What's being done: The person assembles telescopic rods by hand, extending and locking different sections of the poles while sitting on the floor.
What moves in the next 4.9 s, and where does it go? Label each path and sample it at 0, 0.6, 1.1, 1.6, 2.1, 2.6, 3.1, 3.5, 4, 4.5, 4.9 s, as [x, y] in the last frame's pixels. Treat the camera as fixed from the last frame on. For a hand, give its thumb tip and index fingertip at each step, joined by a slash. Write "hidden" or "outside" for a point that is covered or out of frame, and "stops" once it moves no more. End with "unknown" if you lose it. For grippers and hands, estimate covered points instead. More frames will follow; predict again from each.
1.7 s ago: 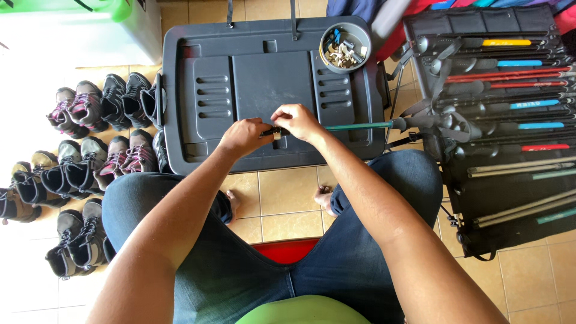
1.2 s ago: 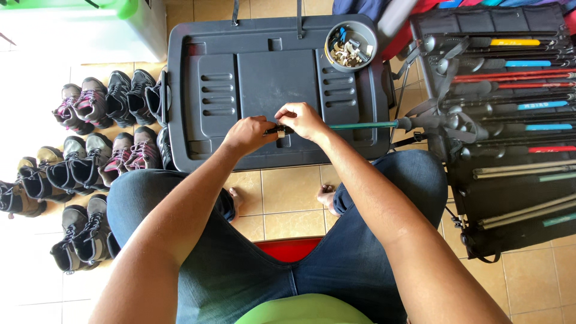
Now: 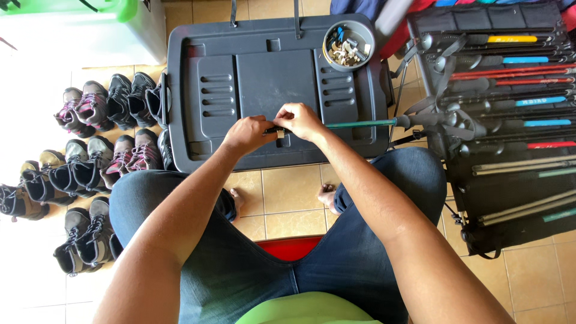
right hand: [274, 123]/[275, 119] [275, 120]/[274, 119] [275, 122]/[274, 119] [274, 120]/[274, 118] [276, 120]/[274, 119] [274, 121]/[275, 119] [273, 123]/[274, 119] [273, 123]/[273, 119] [283, 128]/[284, 129] [277, 119]/[276, 118] [275, 121]/[276, 121]

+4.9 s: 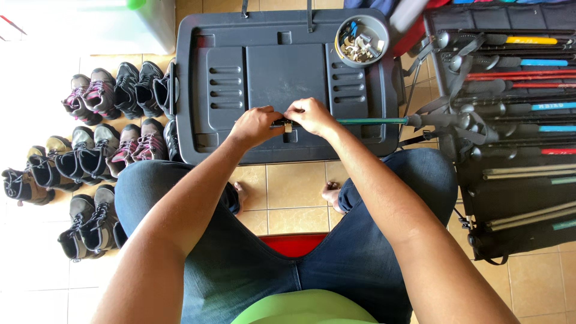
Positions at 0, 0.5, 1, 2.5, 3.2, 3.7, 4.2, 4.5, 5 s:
right hand: [285, 116]/[285, 115] [284, 133]/[297, 123] [282, 136]/[300, 128] [284, 115]/[288, 115] [285, 115]/[287, 114] [281, 140]/[296, 126] [281, 145]/[298, 129] [283, 144]/[299, 128] [280, 139]/[299, 126]

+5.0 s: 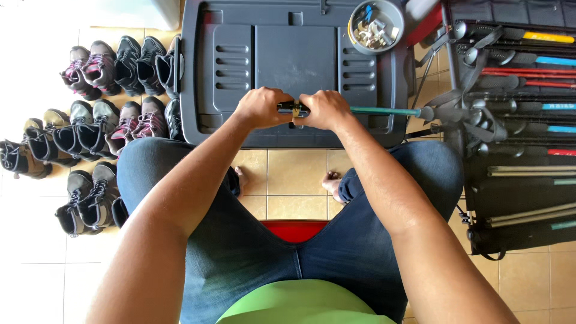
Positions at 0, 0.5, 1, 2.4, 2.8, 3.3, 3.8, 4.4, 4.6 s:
teal trekking pole: [362, 110] [361, 107] [370, 93] [379, 107] [373, 106] [373, 105] [383, 106] [378, 106] [372, 107]
small metal clamp lever: hidden hidden hidden hidden hidden [373, 25] [327, 94] [317, 92] [312, 92]
left hand: [294, 117]/[292, 103] [294, 117]/[290, 104] [283, 107]/[277, 103] [296, 110]/[294, 103] [298, 109]/[297, 102] [299, 106]/[295, 100] [300, 108]/[299, 98] [298, 107]/[298, 99] [297, 111]/[295, 101]
right hand: [288, 121]/[308, 110] [293, 113]/[305, 104] [302, 107]/[311, 98] [371, 36]/[368, 36] [363, 35]/[362, 30] [378, 22]/[377, 24] [325, 96]/[321, 87] [312, 97]/[311, 88] [308, 97]/[306, 89]

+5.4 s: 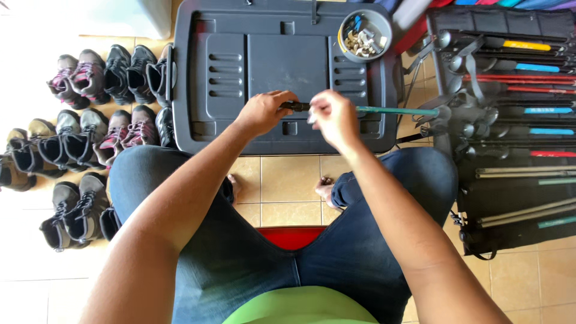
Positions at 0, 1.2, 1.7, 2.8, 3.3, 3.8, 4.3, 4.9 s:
small metal clamp lever: [312, 117] [295, 138] [295, 142] [293, 141] [297, 130] [297, 127] stops
right hand: [312, 109]/[310, 103] [293, 127]/[297, 127] [288, 136]/[293, 127] [289, 137]/[291, 124] [292, 120]/[297, 113] [295, 117]/[298, 115] [296, 116]/[301, 115] [299, 121]/[305, 119]

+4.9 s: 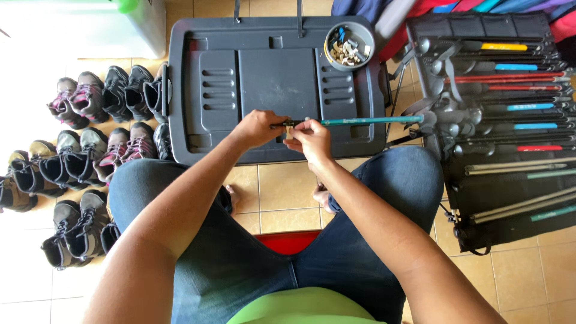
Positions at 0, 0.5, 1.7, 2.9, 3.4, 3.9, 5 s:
teal trekking pole: [360, 121] [359, 120] [355, 125] [348, 122] [353, 120] [361, 119] [361, 121]
right hand: [289, 129]/[296, 127] [287, 131]/[292, 127] [335, 94]/[331, 96] [339, 44]/[344, 42] [310, 83]/[306, 77] [288, 113]/[287, 109] [286, 120]/[287, 115]

